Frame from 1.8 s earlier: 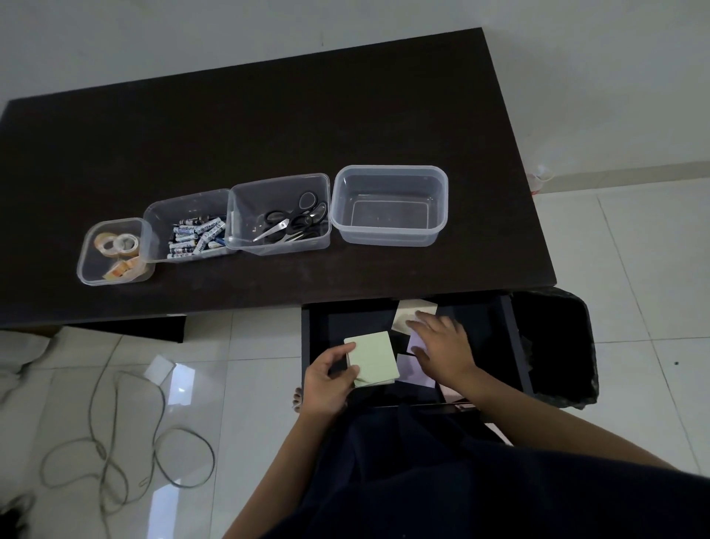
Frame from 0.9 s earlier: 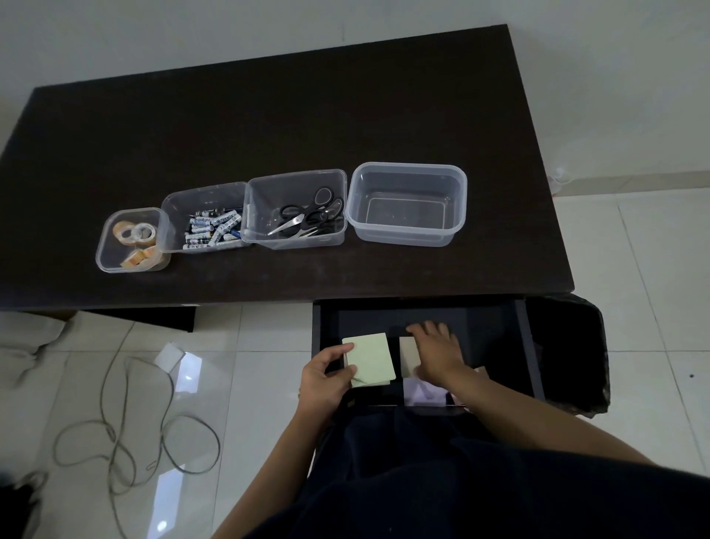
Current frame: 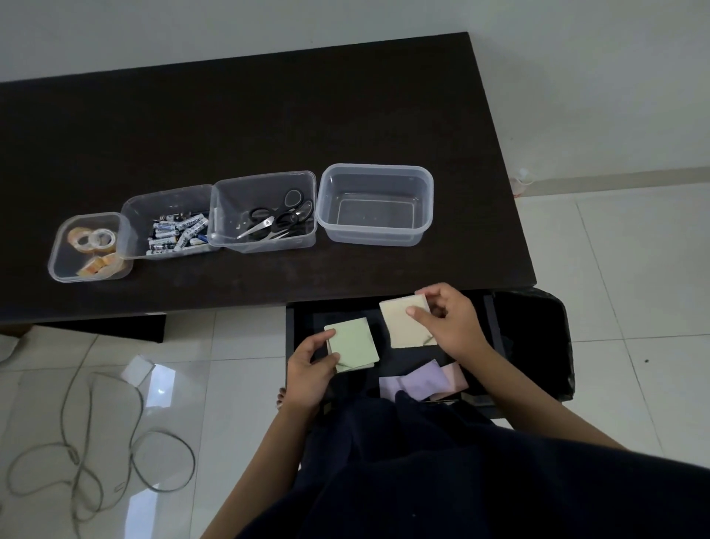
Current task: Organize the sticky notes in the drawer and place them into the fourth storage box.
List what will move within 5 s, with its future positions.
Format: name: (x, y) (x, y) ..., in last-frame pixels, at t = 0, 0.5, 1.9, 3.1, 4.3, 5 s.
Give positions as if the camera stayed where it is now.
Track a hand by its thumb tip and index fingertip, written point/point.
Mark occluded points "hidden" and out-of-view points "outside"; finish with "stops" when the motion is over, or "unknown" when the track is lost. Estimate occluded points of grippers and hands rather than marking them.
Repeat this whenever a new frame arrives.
cream sticky note pad: (407, 321) (374, 330) (350, 369) (351, 351) (372, 330) (365, 327)
purple sticky note pad: (424, 380) (424, 380) (401, 364) (361, 365) (342, 358) (332, 344)
left hand: (338, 358)/(337, 334) (348, 355)/(345, 322) (342, 380)/(332, 368) (349, 354)/(341, 341) (346, 342)/(322, 313) (335, 331)/(332, 307)
right hand: (408, 309)/(414, 297) (383, 313)/(385, 306) (404, 356)/(411, 345) (364, 332)/(371, 302) (368, 332)/(375, 300) (346, 360)/(372, 290)

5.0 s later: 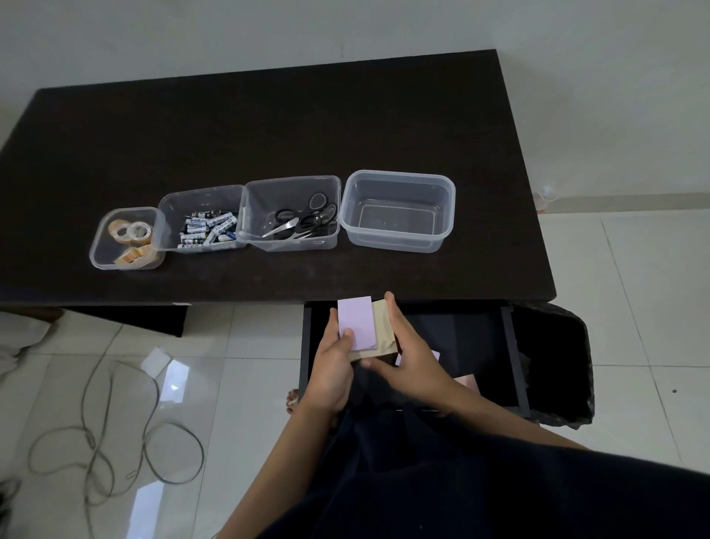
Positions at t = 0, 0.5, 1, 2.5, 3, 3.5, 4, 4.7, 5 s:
cream sticky note pad: (380, 329) (379, 323) (382, 333) hidden (396, 339) (389, 344) (388, 354) (392, 344) (409, 362)
purple sticky note pad: (357, 322) (355, 319) (360, 334) (359, 347) hidden hidden hidden hidden hidden
purple sticky note pad: (432, 357) (432, 357) (432, 357) (391, 357) (381, 365) (375, 359) (383, 358) (385, 350) (393, 370)
pink sticky note pad: (466, 385) (466, 385) (466, 385) (466, 385) (466, 385) (466, 385) (466, 385) (435, 335) (405, 340)
left hand: (351, 332)/(349, 308) (351, 327)/(343, 298) (356, 343)/(351, 311) (364, 357)/(359, 324) (357, 350)/(352, 318) (363, 356)/(355, 326) (362, 363)/(355, 333) (364, 351)/(358, 319) (384, 357)/(375, 320)
right hand: (360, 360)/(389, 293) (358, 349)/(389, 291) (362, 367)/(389, 304) (380, 344)/(395, 324) (370, 354)/(389, 330) (404, 340)/(398, 334) (467, 386)/(455, 375) (430, 321)/(429, 313) (404, 320)/(401, 310)

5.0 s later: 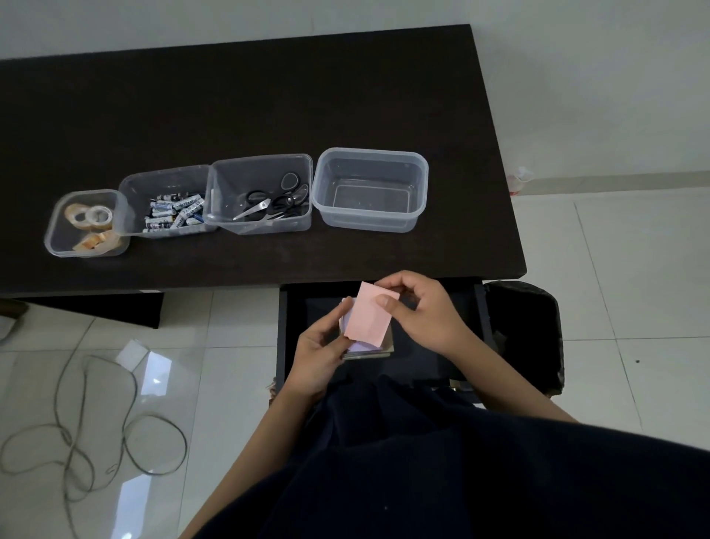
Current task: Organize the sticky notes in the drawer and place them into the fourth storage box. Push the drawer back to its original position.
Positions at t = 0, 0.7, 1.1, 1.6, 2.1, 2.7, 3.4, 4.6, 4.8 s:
cream sticky note pad: (385, 340) (388, 314) (390, 297) (372, 229) (374, 200) (368, 197) (361, 194) stops
purple sticky note pad: (355, 340) (342, 309) (346, 296) (321, 230) hidden hidden hidden hidden hidden
pink sticky note pad: (372, 313) (362, 305) (363, 291) (326, 218) (339, 196) (335, 178) (341, 183) stops
left hand: (359, 336)/(350, 300) (347, 321)/(345, 288) (351, 307)/(353, 274) (321, 247)/(322, 201) (332, 234)/(331, 203) (322, 206)/(323, 179) (309, 260)/(316, 236) (302, 387)/(285, 326) (306, 360)/(277, 293)
right hand: (378, 298)/(375, 288) (366, 302)/(379, 293) (365, 292)/(381, 278) (343, 226)/(364, 200) (345, 199)/(371, 183) (329, 179)/(371, 174) (366, 248)/(381, 235) (371, 375)/(432, 380) (361, 349)/(432, 354)

